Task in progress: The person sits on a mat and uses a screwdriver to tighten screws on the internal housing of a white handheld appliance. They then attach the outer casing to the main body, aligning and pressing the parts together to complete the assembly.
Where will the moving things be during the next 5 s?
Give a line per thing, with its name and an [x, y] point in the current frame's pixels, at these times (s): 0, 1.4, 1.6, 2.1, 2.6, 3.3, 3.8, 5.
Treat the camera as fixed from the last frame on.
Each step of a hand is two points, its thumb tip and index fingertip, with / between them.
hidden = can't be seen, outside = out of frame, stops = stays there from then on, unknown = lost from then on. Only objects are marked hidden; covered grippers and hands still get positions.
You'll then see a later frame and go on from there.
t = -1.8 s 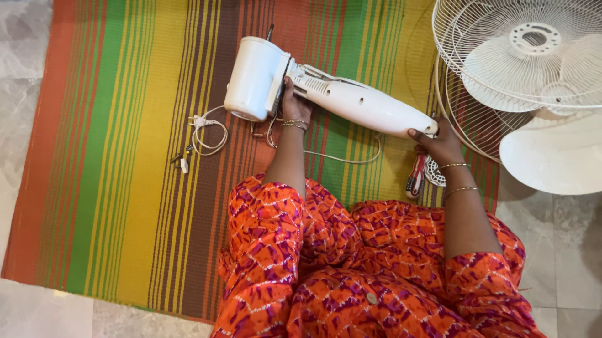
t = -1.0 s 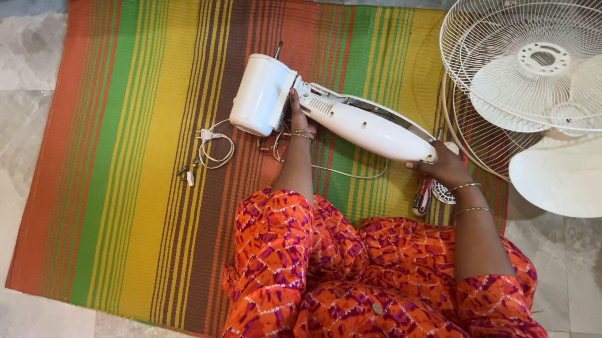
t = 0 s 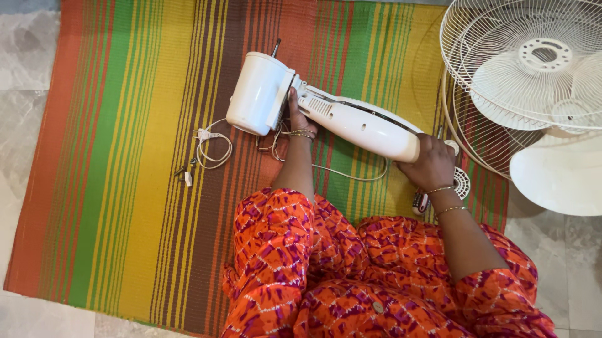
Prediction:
white fan motor and stand housing: [336, 115] [336, 114] [337, 114] [337, 112] [335, 116] [323, 115] [325, 114] [328, 111]
left hand: [291, 91]/[303, 84] [295, 89]/[303, 85] [294, 90]/[305, 85] [284, 93]/[308, 85] [283, 92]/[307, 85] [274, 92]/[298, 81] [283, 88]/[302, 85] [289, 87]/[299, 79]
right hand: [396, 162]/[419, 135] [397, 164]/[415, 126] [398, 165]/[419, 129] [403, 158]/[422, 125] [401, 163]/[410, 132] [381, 176]/[388, 147] [374, 174]/[389, 140] [383, 168]/[395, 134]

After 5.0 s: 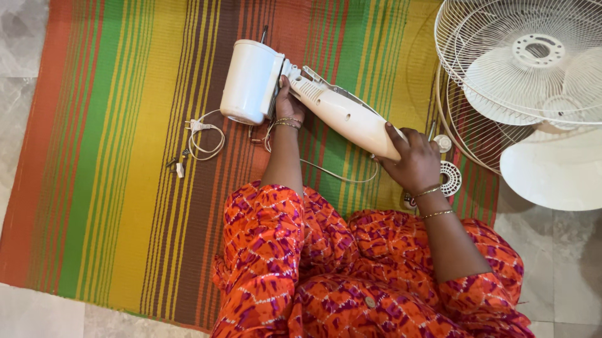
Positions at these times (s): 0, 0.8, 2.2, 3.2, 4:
left hand: [283, 77]/[293, 70] [275, 76]/[293, 73] [276, 71]/[290, 70] [272, 67]/[287, 67] [270, 74]/[290, 72]
right hand: [376, 160]/[388, 126] [376, 158]/[387, 124] [391, 154]/[391, 134] [390, 163]/[393, 151] [395, 149]/[391, 122]

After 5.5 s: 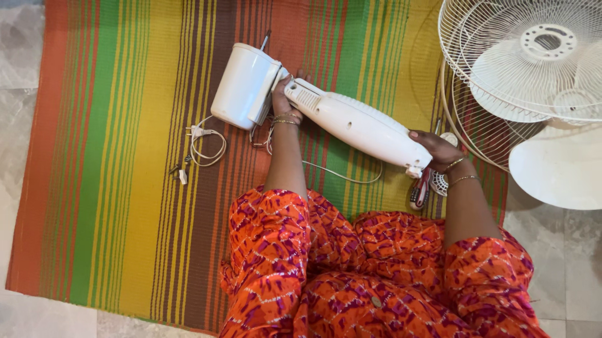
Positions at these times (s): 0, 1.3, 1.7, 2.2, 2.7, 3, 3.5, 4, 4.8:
white fan motor and stand housing: [325, 110] [325, 112] [325, 110] [328, 99] [344, 91] [350, 91] [350, 96] [349, 98] [342, 85]
white power cord with plug: [267, 146] [267, 146] [267, 146] [267, 146] [267, 146] [267, 146] [285, 150] [292, 157] [289, 130]
left hand: [288, 75]/[292, 73] [288, 76]/[292, 77] [289, 76]/[293, 75] [307, 83]/[320, 77] [311, 68]/[326, 67] [311, 77]/[334, 75] [386, 132]/[385, 119] [398, 135]/[396, 126] [336, 105]/[348, 90]
right hand: [412, 134]/[401, 140] [397, 140]/[402, 116] [384, 171]/[400, 122] [396, 154]/[414, 108] [469, 139]/[455, 95] [454, 128]/[462, 88] [446, 101]/[444, 96] [452, 100]/[445, 102] [414, 117]/[450, 84]

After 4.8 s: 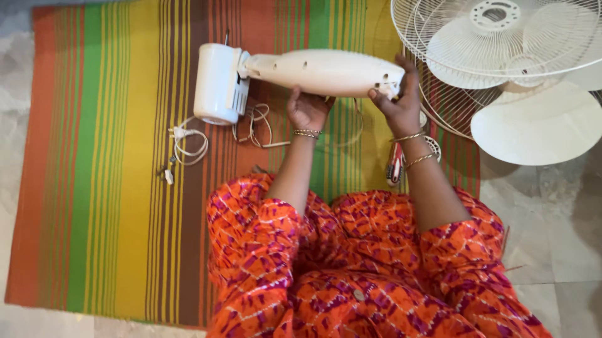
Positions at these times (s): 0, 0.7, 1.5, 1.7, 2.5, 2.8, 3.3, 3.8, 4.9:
white fan motor and stand housing: [297, 70] [299, 61] [290, 71] [293, 75] [296, 74] [296, 73] [295, 71] [295, 71] [282, 77]
white power cord with plug: [258, 141] [258, 141] [258, 141] [258, 141] [250, 115] [252, 115] [251, 118] [249, 119] [245, 126]
left hand: [297, 92]/[308, 75] [254, 45]/[262, 43] [243, 53]/[249, 54] [253, 57]/[259, 57] [246, 56]/[251, 53] [241, 56]/[249, 52] [242, 51]/[247, 50] [247, 49]/[255, 51] [254, 56]/[261, 56]
right hand: [371, 92]/[401, 56] [395, 76]/[400, 76] [390, 74]/[384, 78] [388, 86]/[402, 91] [364, 106]/[361, 116] [377, 105]/[380, 110] [376, 110]/[381, 108] [376, 103]/[379, 105] [370, 94]/[380, 89]

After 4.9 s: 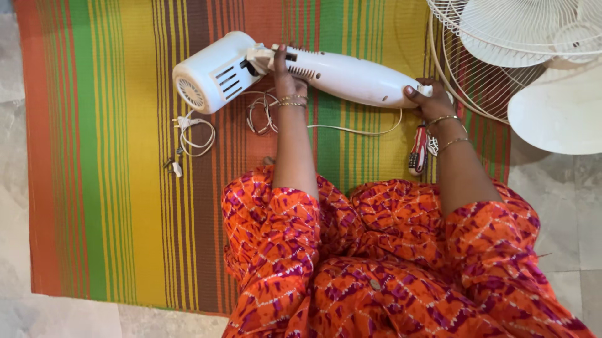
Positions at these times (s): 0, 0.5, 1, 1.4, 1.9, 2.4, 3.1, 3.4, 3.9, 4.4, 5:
white fan motor and stand housing: [310, 69] [310, 64] [306, 65] [308, 65] [312, 66] [311, 66] [307, 65] [307, 65] [309, 67] [302, 64] [300, 61]
left hand: [282, 47]/[288, 45] [319, 63]/[305, 62] [333, 64]/[307, 64] [334, 64]/[314, 61] [338, 66]/[316, 66] [338, 66]/[315, 65] [318, 59]/[307, 55] [312, 56]/[305, 52] [294, 47]/[293, 46] [280, 41]/[283, 40] [287, 42]/[281, 43]
right hand: [406, 88]/[416, 82] [404, 90]/[415, 86] [399, 98]/[407, 95] [397, 128]/[407, 88] [402, 119]/[414, 98] [400, 121]/[414, 97] [399, 122]/[414, 93] [398, 123]/[415, 93] [397, 120]/[411, 92] [396, 123]/[406, 95] [390, 128]/[398, 100]

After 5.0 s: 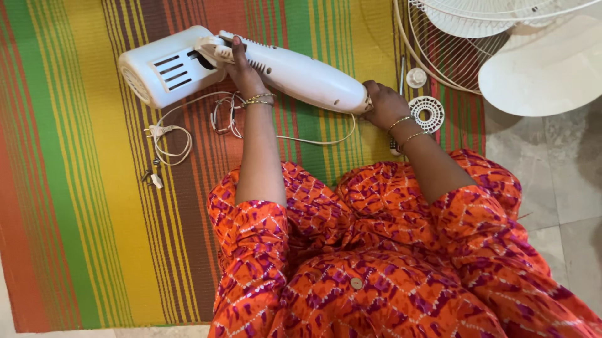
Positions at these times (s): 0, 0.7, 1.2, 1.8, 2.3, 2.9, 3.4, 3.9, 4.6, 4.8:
white fan motor and stand housing: [258, 60] [258, 65] [257, 64] [261, 68] [260, 62] [252, 70] [272, 55] [266, 62] [278, 72] [278, 69]
left hand: [239, 42]/[236, 42] [281, 57]/[258, 64] [326, 81]/[301, 81] [332, 86]/[303, 87] outside unknown
right hand: [360, 119]/[365, 89] [357, 121]/[371, 96] [356, 121]/[366, 90] [341, 118]/[360, 80] [344, 113]/[357, 79] [344, 123]/[358, 92] [355, 118]/[375, 95] [351, 118]/[370, 84] [330, 112]/[343, 74] [332, 110]/[343, 71]

